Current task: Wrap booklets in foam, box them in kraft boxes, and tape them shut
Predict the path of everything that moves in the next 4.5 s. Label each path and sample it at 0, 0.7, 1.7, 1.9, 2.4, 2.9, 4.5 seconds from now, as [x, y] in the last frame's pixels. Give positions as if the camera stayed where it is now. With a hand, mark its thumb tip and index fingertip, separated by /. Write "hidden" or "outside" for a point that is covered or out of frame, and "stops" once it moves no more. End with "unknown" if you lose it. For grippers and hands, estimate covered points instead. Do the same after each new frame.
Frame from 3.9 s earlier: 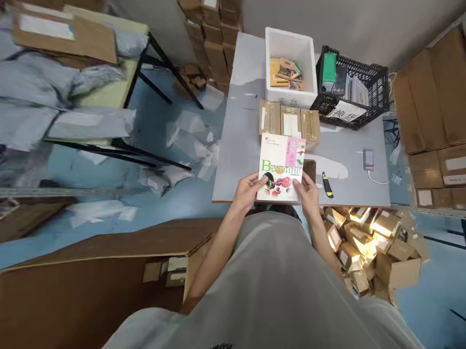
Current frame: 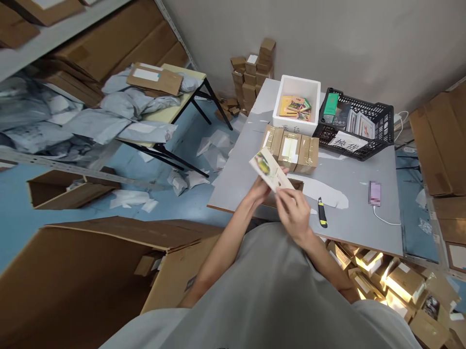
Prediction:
white and pink illustrated booklet: [272, 173] [286, 167] [295, 166] [296, 174] [292, 177] [294, 181] [303, 181]
right hand: [280, 198]/[273, 189] [280, 192]/[284, 176] [290, 184]/[290, 176] [304, 181]/[299, 179] [302, 186]/[301, 180] [306, 187]/[307, 176] [299, 191]/[294, 180]

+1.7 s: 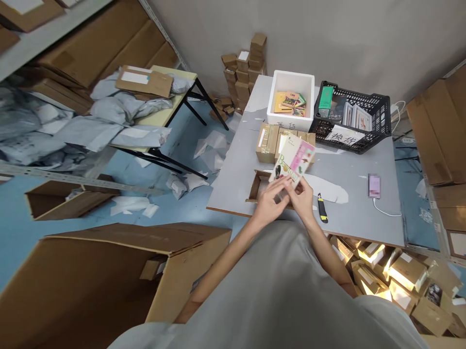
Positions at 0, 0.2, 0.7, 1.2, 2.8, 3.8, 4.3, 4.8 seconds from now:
white and pink illustrated booklet: [292, 163] [293, 170] [290, 174] [292, 178] [301, 177] [345, 104] [350, 113] [350, 113]
open empty kraft box: [264, 186] [264, 186] [264, 186] [264, 186] [264, 186] [264, 186] [264, 186] [298, 225]
left hand: [291, 192]/[291, 180] [278, 181]/[276, 170] [273, 181]/[272, 176] [266, 180]/[255, 185] [300, 187]/[302, 172] [326, 106]/[324, 102] [245, 180]/[245, 184] [267, 205]/[269, 199]
right hand: [286, 182]/[286, 173] [300, 177]/[296, 175] [299, 182]/[297, 177] [303, 184]/[303, 172] [296, 187]/[291, 176] [355, 124]/[356, 127] [302, 195]/[302, 196] [321, 224]/[317, 211]

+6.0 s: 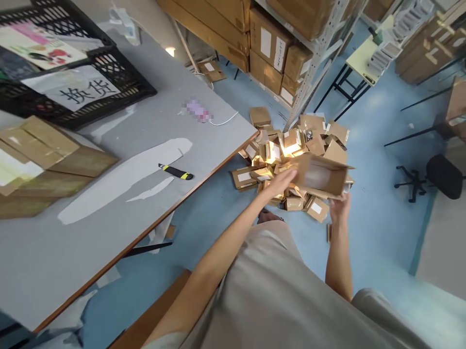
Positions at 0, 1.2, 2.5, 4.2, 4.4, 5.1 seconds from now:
taped kraft box with white label: [15, 202] [15, 202] outside [122, 215] [112, 217] [115, 216]
left hand: [297, 172]/[298, 170] [45, 257]/[63, 250] outside [60, 269]/[47, 260] [33, 274]/[29, 266] [45, 276]/[47, 268]
right hand: [348, 193]/[337, 193] [89, 194]/[99, 196] outside [92, 231]/[99, 218] [78, 229]/[95, 216] [94, 230]/[109, 221]

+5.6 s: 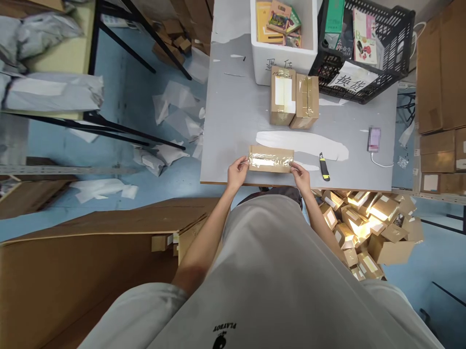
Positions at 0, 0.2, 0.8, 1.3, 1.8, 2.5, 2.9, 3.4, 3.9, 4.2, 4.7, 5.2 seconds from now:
taped kraft box with white label: [271, 159] [270, 159] [270, 159] [269, 160] [267, 163] [265, 160] [266, 160] [262, 163] [269, 163] [280, 160] [270, 163] [281, 157]
left hand: [247, 162]/[247, 157] [245, 167]/[246, 161] [249, 168]/[250, 162] [246, 174]/[248, 169] [244, 167]/[246, 164] [245, 168]/[245, 162] [242, 172]/[244, 169] [240, 166]/[240, 162] unknown
right hand: [293, 167]/[290, 163] [296, 169]/[294, 166] [289, 170]/[288, 164] [287, 175]/[286, 172] [289, 169]/[287, 165] [288, 168]/[286, 164] [286, 172]/[285, 171] [286, 166]/[285, 161] [289, 172]/[288, 163] [301, 165]/[300, 160] [282, 165]/[279, 170] [304, 158]/[304, 158]

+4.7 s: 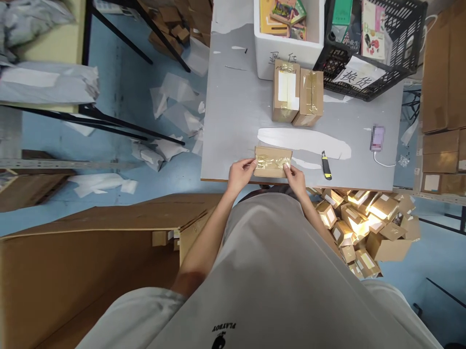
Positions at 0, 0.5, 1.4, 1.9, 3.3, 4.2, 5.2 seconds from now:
taped kraft box with white label: [272, 162] [283, 156] [263, 163] [286, 166] [250, 155] [266, 160] [264, 162]
left hand: [256, 159]/[256, 160] [255, 158]/[255, 159] [242, 162]/[242, 161] [292, 189]/[295, 174] [238, 164]/[234, 157] [247, 158]/[249, 156] [276, 101]/[268, 95]
right hand: [285, 164]/[281, 169] [308, 156]/[307, 157] [284, 163]/[282, 165] [305, 165]/[300, 168] [277, 163]/[277, 157] [287, 164]/[287, 161] [311, 108]/[316, 109]

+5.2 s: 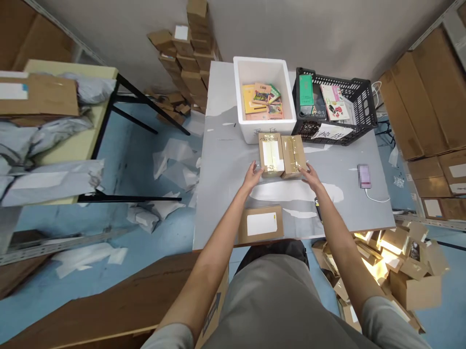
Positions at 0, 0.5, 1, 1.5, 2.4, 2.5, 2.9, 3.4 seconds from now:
taped kraft box with white label: [261, 224] [261, 224] [261, 224] [268, 219] [276, 222] stops
taped kraft box with white label: [271, 154] [253, 154] stops
taped plain kraft box: [293, 156] [276, 154] [272, 153] stops
black and yellow utility knife: [318, 209] [318, 209] [318, 209] [318, 209] [322, 203] [313, 206] [266, 226] [264, 226]
left hand: [264, 166]/[258, 160] [248, 166]/[244, 161] [235, 186]/[236, 185] [244, 220]/[248, 214] [260, 230]/[259, 221] stops
right hand: [298, 166]/[303, 162] [280, 163]/[282, 159] [285, 186]/[289, 183] [292, 216]/[286, 212] [320, 209]/[320, 202] unknown

